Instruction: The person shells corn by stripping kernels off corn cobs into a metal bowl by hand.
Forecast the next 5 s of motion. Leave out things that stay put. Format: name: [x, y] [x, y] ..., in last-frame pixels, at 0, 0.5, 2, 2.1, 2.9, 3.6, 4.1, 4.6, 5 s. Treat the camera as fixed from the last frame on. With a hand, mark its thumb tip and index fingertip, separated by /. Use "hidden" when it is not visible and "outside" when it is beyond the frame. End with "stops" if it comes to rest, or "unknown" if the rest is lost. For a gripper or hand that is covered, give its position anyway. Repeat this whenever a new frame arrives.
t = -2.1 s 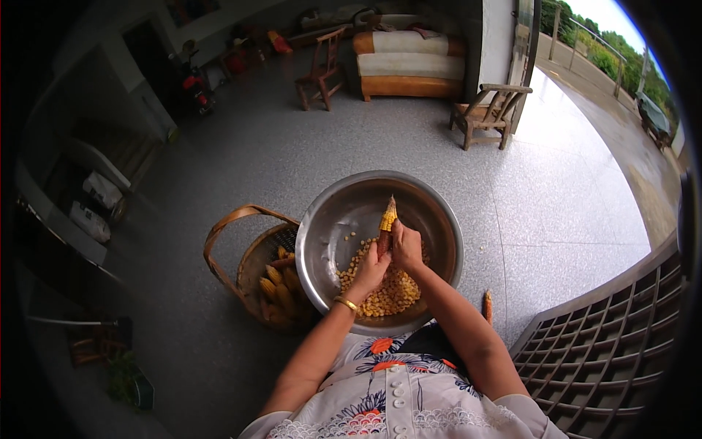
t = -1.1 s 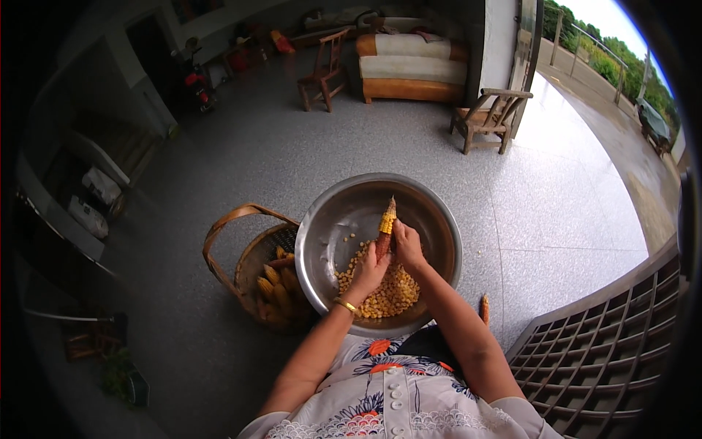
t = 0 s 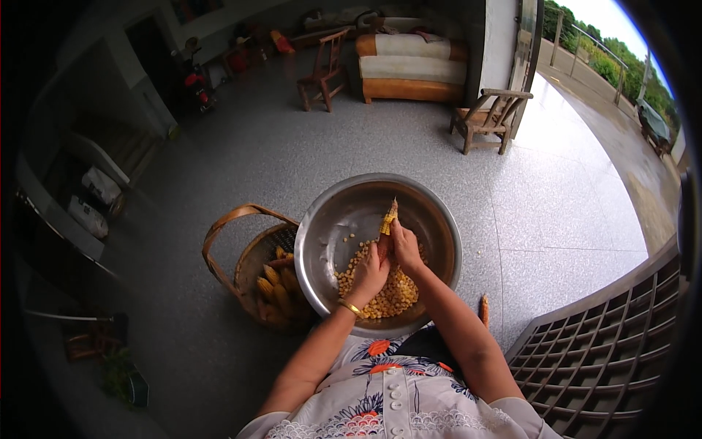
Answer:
left hand: [386, 257]/[378, 245] [389, 255]/[380, 245] [376, 245]/[388, 257] [376, 245]/[388, 257] [383, 246]/[389, 252] [384, 246]/[387, 256] [385, 251]/[374, 247] [394, 263]/[388, 256] [390, 261]/[386, 253]

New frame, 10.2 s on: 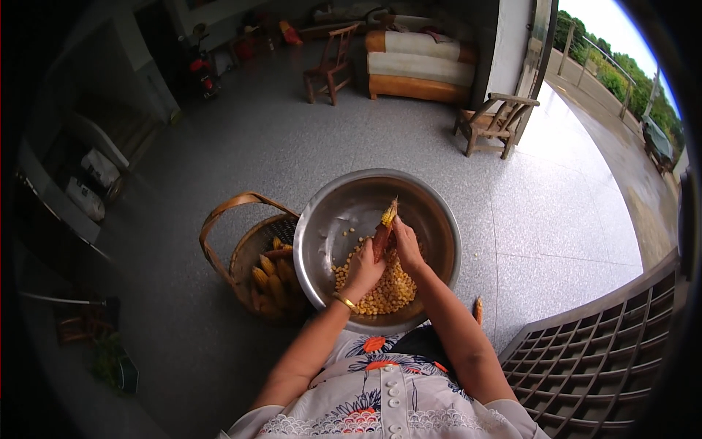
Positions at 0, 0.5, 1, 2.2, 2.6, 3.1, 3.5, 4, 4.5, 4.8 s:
left hand: [383, 256]/[377, 243] [380, 255]/[373, 243] [389, 260]/[387, 248] [384, 254]/[377, 243] [385, 256]/[377, 242] [385, 256]/[377, 244] [391, 260]/[386, 245] [382, 255]/[378, 242] [384, 261]/[381, 241] [390, 265]/[389, 251]

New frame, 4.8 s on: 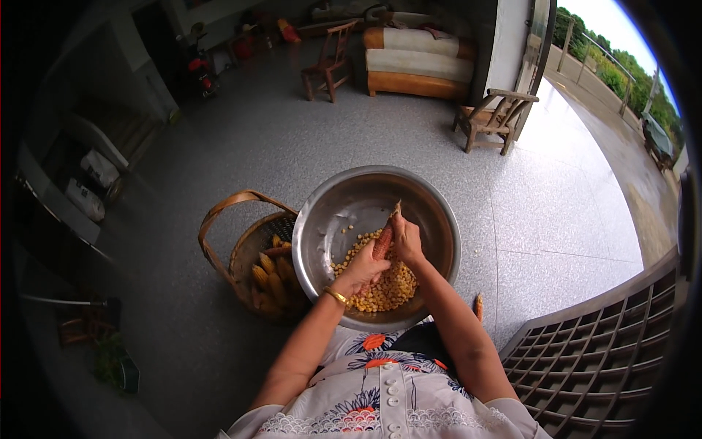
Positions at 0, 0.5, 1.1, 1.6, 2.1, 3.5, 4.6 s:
mostly shelled reddish corn cob: [384, 241] [377, 238] [374, 233] [378, 236] [365, 234] [251, 285] [255, 295]
left hand: [388, 262]/[388, 247] [385, 253]/[382, 251] [379, 242]/[368, 233] [381, 247]/[373, 229] [357, 230]/[375, 230] [268, 283]/[258, 280] [309, 260]/[304, 260]
right hand: [397, 214]/[392, 227] [400, 210]/[392, 223] [393, 218]/[396, 227] [399, 216]/[399, 228] [394, 216]/[392, 222] [386, 242]/[383, 238] [386, 244]/[383, 239]

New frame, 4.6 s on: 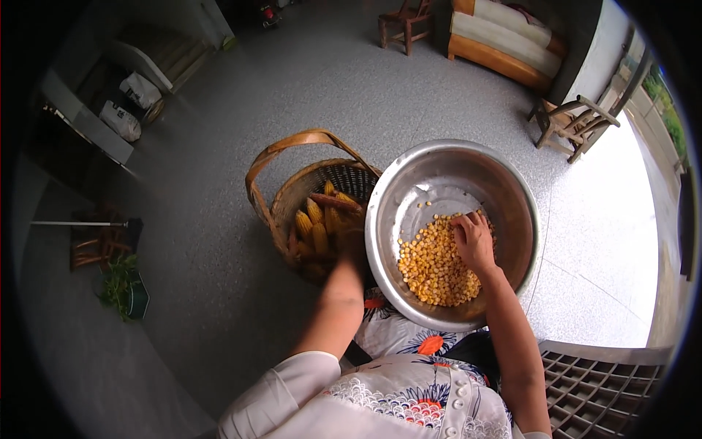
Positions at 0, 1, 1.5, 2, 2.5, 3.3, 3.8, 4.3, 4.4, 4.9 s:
full yellow ear of corn: hidden [330, 216] [436, 182] [435, 189] [426, 186] stops
left hand: [360, 217]/[354, 215] [295, 180]/[316, 182] [406, 136]/[412, 144] [424, 158]/[439, 157] [417, 157]/[433, 158] [416, 159]/[438, 163] stops
right hand: [460, 230]/[458, 224] [455, 225]/[456, 221] [472, 208]/[451, 204] [463, 215]/[443, 224] [441, 232]/[440, 235] [442, 230]/[440, 242] stops

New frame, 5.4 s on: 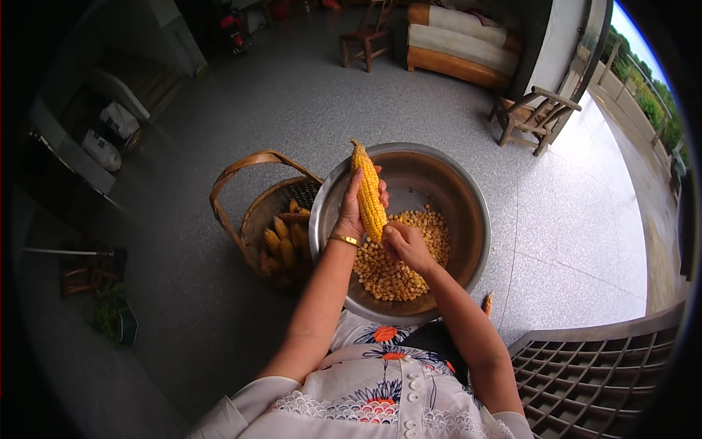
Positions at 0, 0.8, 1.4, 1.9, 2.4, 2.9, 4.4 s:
right hand: [387, 227]/[386, 242] [385, 238]/[385, 245] [386, 236]/[385, 245] [393, 223]/[387, 240] [400, 219]/[392, 241] stops

